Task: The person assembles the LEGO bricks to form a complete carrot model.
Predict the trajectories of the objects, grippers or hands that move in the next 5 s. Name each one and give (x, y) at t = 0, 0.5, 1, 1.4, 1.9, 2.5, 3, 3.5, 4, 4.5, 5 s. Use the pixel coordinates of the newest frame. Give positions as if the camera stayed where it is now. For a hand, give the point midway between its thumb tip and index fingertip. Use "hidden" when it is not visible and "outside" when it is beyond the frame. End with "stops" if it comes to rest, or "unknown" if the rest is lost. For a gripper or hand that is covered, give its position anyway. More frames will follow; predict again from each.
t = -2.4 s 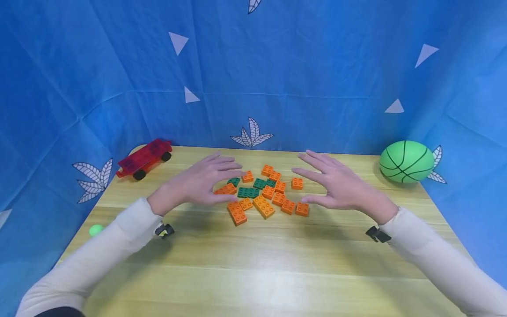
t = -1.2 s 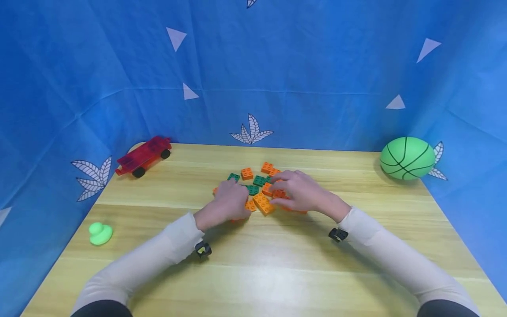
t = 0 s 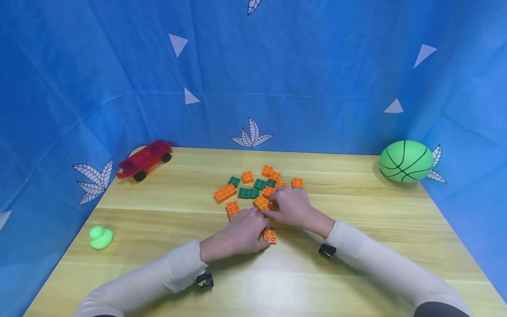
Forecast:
long yellow-orange brick: (262, 204) (265, 204) (276, 198) (279, 215) (271, 229) (270, 230) (270, 229) (269, 227) (268, 224) (267, 218) (266, 217)
left hand: (269, 239) (270, 237) (270, 236) (263, 236) (260, 236) (261, 235) (264, 232) (266, 229) (264, 226) (264, 221) (258, 209)
right hand: (269, 210) (270, 209) (278, 201) (281, 217) (274, 229) (272, 231) (272, 232) (271, 230) (271, 226) (269, 221) (271, 215)

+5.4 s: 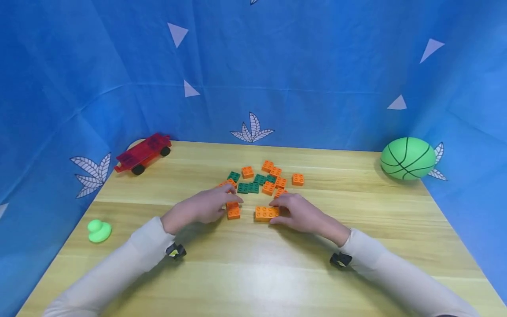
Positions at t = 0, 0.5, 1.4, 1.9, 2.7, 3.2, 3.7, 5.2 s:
long orange brick: (234, 210) (237, 210) (253, 209) stops
long orange brick: (227, 184) (227, 184) (227, 184) (227, 184) (227, 184) (227, 184) (227, 184) (284, 205)
left hand: (236, 206) (239, 210) (259, 211) (261, 211) stops
right hand: (270, 214) (268, 215) (268, 215) (267, 216) (268, 216) (274, 201) (238, 181) (281, 206)

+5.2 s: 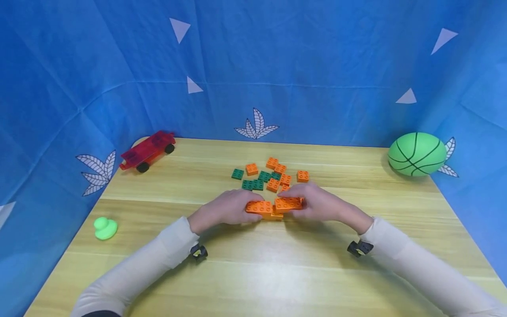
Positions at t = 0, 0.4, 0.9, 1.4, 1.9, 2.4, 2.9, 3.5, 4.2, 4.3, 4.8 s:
long orange brick: (288, 203) (286, 207) (285, 205) (284, 206) (284, 206) (285, 209) (284, 210) (285, 209) (282, 211) (281, 213) (272, 203)
small orange square brick: (310, 202) (310, 202) (310, 202) (310, 202) (310, 202) (310, 202) (308, 203) (309, 197) (274, 198) (268, 199) (252, 205)
right hand: (285, 204) (281, 209) (275, 209) (275, 210) (276, 210) (288, 198) (304, 203) (306, 198) (275, 199) (269, 200) (254, 204)

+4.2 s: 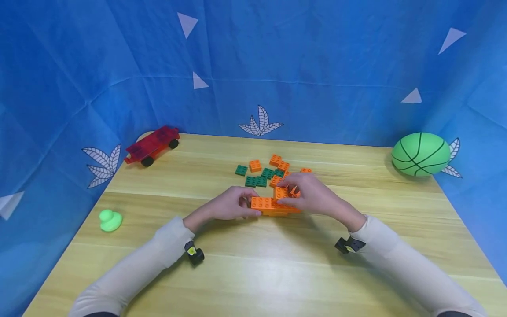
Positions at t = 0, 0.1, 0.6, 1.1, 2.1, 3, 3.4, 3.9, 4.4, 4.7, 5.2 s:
long orange brick: (285, 208) (285, 210) (276, 200) hidden hidden (289, 201) (290, 201) (290, 203) (288, 203) (284, 202) (283, 201)
small orange square brick: (280, 193) (274, 194) (259, 199) stops
left hand: (262, 208) (262, 209) (261, 210) (261, 211) (265, 208) (264, 206) (266, 200) (267, 201) (266, 203) (266, 204) (273, 197)
right hand: (278, 195) (273, 196) (258, 201) (257, 201) (256, 202) (287, 179) (287, 186) (287, 188) (292, 189) (293, 198) (292, 198)

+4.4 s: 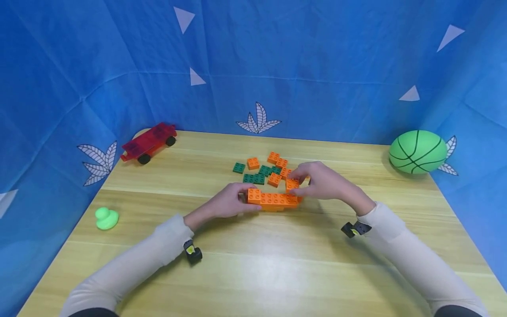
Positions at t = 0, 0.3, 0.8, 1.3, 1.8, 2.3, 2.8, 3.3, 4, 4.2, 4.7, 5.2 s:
small orange square brick: (292, 185) (293, 193) (292, 193) (292, 195) stops
left hand: (264, 201) (263, 202) (271, 195) (275, 204) (274, 203) (269, 206) stops
right hand: (290, 187) (291, 196) (290, 196) (290, 197) (290, 198) (290, 198) (290, 198) (290, 199) (291, 199) (291, 200) (291, 200) (296, 194)

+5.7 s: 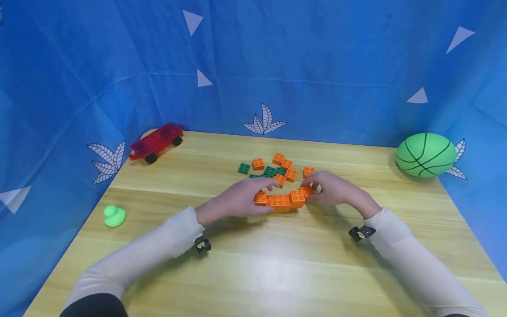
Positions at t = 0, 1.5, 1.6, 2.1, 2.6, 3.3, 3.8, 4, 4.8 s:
small orange square brick: (306, 191) (275, 196) stops
left hand: (278, 199) (268, 206) (268, 206) (268, 206) (268, 206) (268, 207) (268, 207) (269, 207) (275, 199)
right hand: (305, 193) (274, 199) (274, 200) (273, 200) (272, 200) (273, 202) (272, 202) (272, 202) (309, 170)

